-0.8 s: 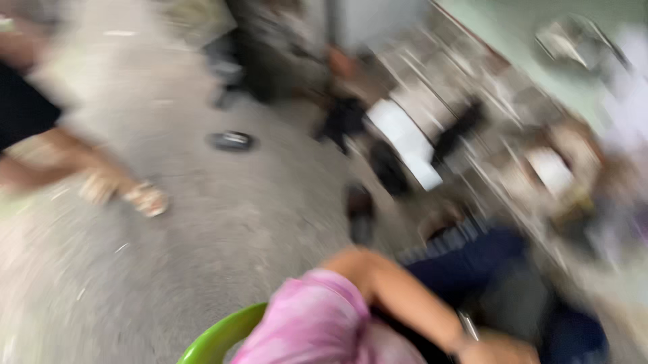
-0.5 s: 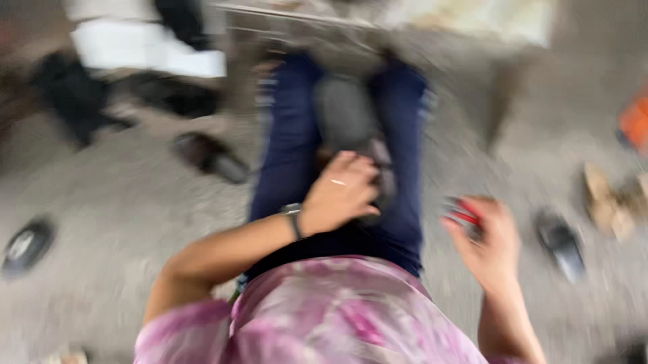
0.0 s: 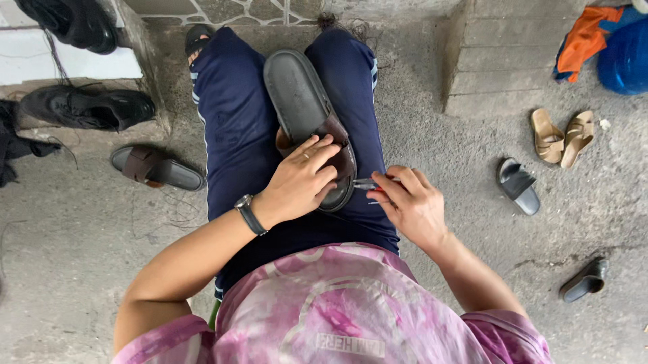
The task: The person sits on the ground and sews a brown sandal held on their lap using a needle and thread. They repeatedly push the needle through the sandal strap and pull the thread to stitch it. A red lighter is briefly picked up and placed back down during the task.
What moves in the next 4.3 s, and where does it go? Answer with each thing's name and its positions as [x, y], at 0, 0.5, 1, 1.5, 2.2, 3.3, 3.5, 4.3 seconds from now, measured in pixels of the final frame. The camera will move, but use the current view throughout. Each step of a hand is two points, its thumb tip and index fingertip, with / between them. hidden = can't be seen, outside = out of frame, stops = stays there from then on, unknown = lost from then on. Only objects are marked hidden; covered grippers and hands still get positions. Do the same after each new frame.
brown-strapped sandal with black sole: [309, 126] [319, 134] [318, 132] [318, 137] [324, 145] [315, 148] stops
red thread snips: [371, 184] [358, 189] [355, 189] [371, 191] [361, 193] [370, 175] [367, 173] [385, 163]
sewing awl needle: hidden hidden [352, 195] hidden hidden [367, 184] [365, 182] hidden
left hand: [340, 183]/[332, 174] [345, 182]/[343, 180] [346, 181]/[345, 181] [343, 176]/[341, 176] [321, 178]/[320, 182] unknown
right hand: [372, 191]/[374, 173] [366, 187]/[367, 176] [363, 178]/[370, 180] [360, 191]/[368, 177] [339, 195]/[356, 187] [351, 180]/[359, 165] [349, 178]/[358, 162] [364, 166]/[366, 155]

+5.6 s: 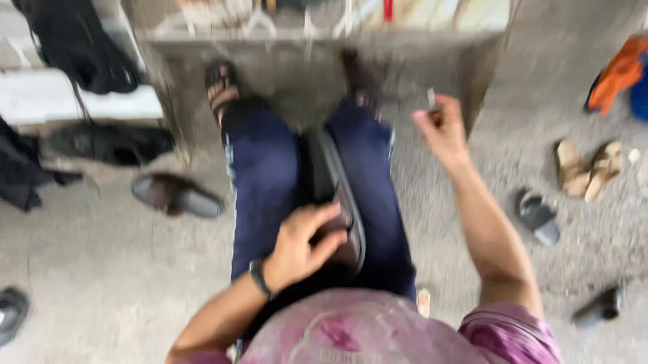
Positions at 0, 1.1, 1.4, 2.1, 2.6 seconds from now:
brown-strapped sandal with black sole: [337, 200] [330, 196] [332, 193] [329, 182] [325, 196]
sewing awl needle: [432, 104] hidden hidden [365, 243] [390, 246]
left hand: [345, 237]/[340, 210] [353, 267]/[327, 214] [353, 268]/[335, 201] [354, 268]/[346, 185] [357, 279]/[333, 222]
right hand: [416, 113]/[430, 102] [384, 265]/[365, 251] [384, 265]/[366, 250] [373, 247]/[364, 233] [400, 255]/[389, 226]

